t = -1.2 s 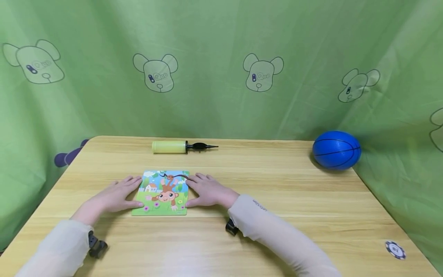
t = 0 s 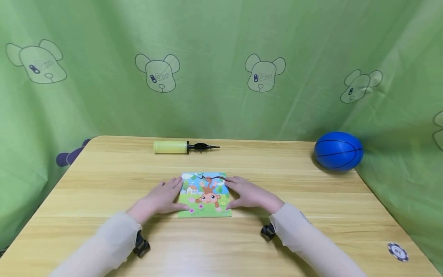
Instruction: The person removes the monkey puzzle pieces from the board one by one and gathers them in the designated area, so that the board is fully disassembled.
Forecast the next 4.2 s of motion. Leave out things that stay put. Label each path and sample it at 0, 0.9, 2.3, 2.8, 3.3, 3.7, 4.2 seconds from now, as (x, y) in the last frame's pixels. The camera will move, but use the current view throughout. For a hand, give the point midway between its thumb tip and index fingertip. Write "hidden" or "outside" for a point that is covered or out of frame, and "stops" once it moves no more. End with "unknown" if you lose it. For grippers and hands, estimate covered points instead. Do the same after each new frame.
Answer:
monkey puzzle board: (204, 195) (221, 199) stops
puzzle piece with cloud and leaves: (191, 181) (207, 184) (207, 184) (208, 184) (211, 183) (236, 174) (259, 176)
puzzle piece with monkey tail: (205, 180) (221, 184) hidden hidden hidden (221, 183) (221, 183)
puzzle piece with curved branch: (218, 182) (235, 186) hidden hidden hidden (234, 185) (234, 185)
puzzle piece with house: (192, 193) (208, 198) stops
puzzle piece with monkey face: (206, 195) (223, 199) stops
left hand: (198, 193) (214, 195) unknown

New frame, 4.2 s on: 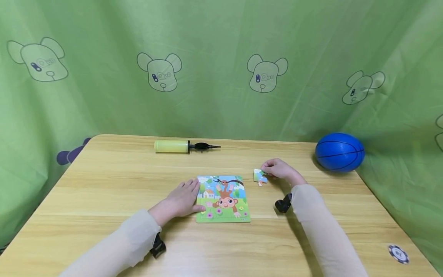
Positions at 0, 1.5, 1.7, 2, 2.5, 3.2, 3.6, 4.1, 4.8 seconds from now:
puzzle piece with monkey tail: (221, 183) (221, 183) (221, 183) (221, 183) (220, 183) (219, 184) (218, 184) (234, 173) (280, 175)
right hand: (272, 169) (248, 171) (238, 176) (228, 182) (225, 185) (226, 182) (231, 178) (249, 168) (293, 169)

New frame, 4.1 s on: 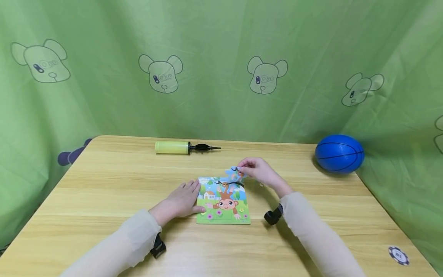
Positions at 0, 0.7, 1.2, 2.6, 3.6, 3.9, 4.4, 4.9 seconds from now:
puzzle piece with monkey tail: (234, 174) (280, 176) stops
right hand: (249, 169) (293, 170) (292, 171) (252, 178) (242, 191) (242, 191) (241, 185) (246, 178)

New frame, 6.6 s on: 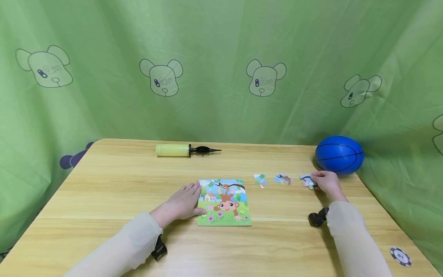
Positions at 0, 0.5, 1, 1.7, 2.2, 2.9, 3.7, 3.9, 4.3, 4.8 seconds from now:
puzzle piece with house: (210, 201) (210, 201) (210, 201) (210, 201) (210, 201) (211, 200) (213, 199) (213, 197) (238, 191) (263, 199)
right hand: (320, 176) (318, 175) (290, 164) (235, 186) (222, 196) (222, 199) (226, 192) (228, 190) (250, 186) (275, 191)

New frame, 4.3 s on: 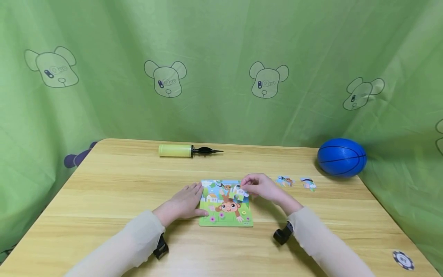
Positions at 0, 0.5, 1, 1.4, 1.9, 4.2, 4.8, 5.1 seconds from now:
puzzle piece with house: (239, 192) (265, 200) (269, 202) stops
right hand: (252, 187) (277, 192) (280, 195) (279, 195) (268, 191) (235, 196) (238, 189) (241, 191)

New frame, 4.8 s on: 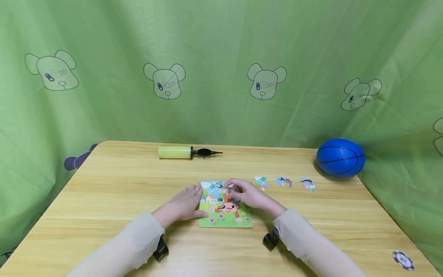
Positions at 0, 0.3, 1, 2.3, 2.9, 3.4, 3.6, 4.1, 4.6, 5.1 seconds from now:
puzzle piece with monkey face: (228, 202) (228, 203) (229, 202) (273, 197) (292, 202) stops
right hand: (237, 190) (240, 192) (242, 192) (288, 187) (304, 195) (304, 196) (304, 196) (303, 195) (276, 190) (249, 199)

